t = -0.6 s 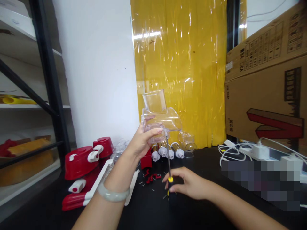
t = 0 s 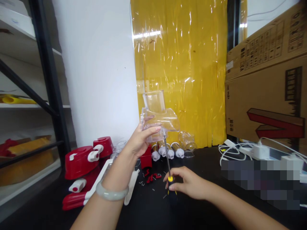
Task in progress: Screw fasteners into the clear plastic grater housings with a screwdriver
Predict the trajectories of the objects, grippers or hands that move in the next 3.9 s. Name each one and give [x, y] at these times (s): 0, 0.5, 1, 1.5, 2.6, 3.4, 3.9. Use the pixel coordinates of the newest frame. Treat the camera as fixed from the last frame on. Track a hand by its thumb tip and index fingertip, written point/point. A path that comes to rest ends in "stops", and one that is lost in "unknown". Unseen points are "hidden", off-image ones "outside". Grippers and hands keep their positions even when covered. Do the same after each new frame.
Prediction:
right hand: [167, 191]/[165, 185] [170, 192]/[164, 179] [169, 195]/[164, 178] [170, 198]/[165, 174] [173, 200]/[161, 178] [173, 207]/[160, 182] [174, 214]/[161, 181]

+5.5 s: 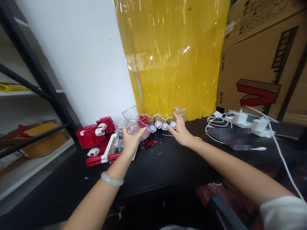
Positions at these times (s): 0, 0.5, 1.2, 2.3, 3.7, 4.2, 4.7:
clear plastic grater housing: [134, 125] [144, 119] [135, 117] [138, 120] [139, 120] [149, 116] [152, 115]
left hand: [145, 129]/[134, 125] [152, 125]/[137, 124] [139, 116]/[134, 118] [136, 116]/[138, 117] [146, 123]/[134, 122] [150, 125]/[142, 119] [155, 131]/[141, 120]

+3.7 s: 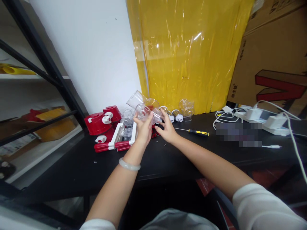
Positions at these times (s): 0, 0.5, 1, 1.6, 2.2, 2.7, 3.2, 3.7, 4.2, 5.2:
clear plastic grater housing: [145, 109] [155, 106] [158, 105] [158, 104] [159, 104] [159, 105] [158, 107] [166, 108] [168, 108] [164, 106]
left hand: [152, 112]/[139, 111] [157, 115]/[148, 109] [161, 121]/[146, 109] [161, 120]/[147, 109] [161, 120]/[145, 111] [160, 121]/[145, 111] [161, 123]/[150, 110] [165, 125]/[153, 110] [161, 120]/[157, 112] [158, 121]/[159, 119]
right hand: [153, 126]/[159, 108] [162, 115]/[162, 111] [166, 110]/[162, 113] [165, 111]/[161, 115] [164, 112]/[160, 115] [164, 113]/[161, 115] [160, 117]/[160, 114] [157, 121]/[160, 114] [159, 121]/[162, 112] [159, 124]/[160, 112]

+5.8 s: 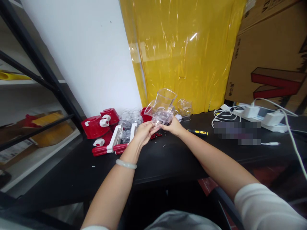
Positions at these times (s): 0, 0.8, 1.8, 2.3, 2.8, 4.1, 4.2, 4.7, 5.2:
clear plastic grater housing: [161, 108] [160, 110] [148, 116] [148, 117] [147, 118] [146, 115] [146, 115] [143, 115] [142, 116]
left hand: [156, 124]/[157, 122] [154, 122]/[155, 122] [148, 116]/[150, 116] [149, 116]/[153, 117] [155, 119]/[157, 117] [152, 118]/[156, 115] [151, 117]/[154, 115] [148, 114]/[152, 115] [146, 112]/[155, 115]
right hand: [157, 126]/[158, 114] [160, 114]/[159, 114] [156, 124]/[154, 119] [155, 125]/[152, 120] [155, 129]/[155, 119] [152, 124]/[162, 116] [155, 120]/[162, 116] [155, 118]/[160, 118] [150, 122]/[157, 122]

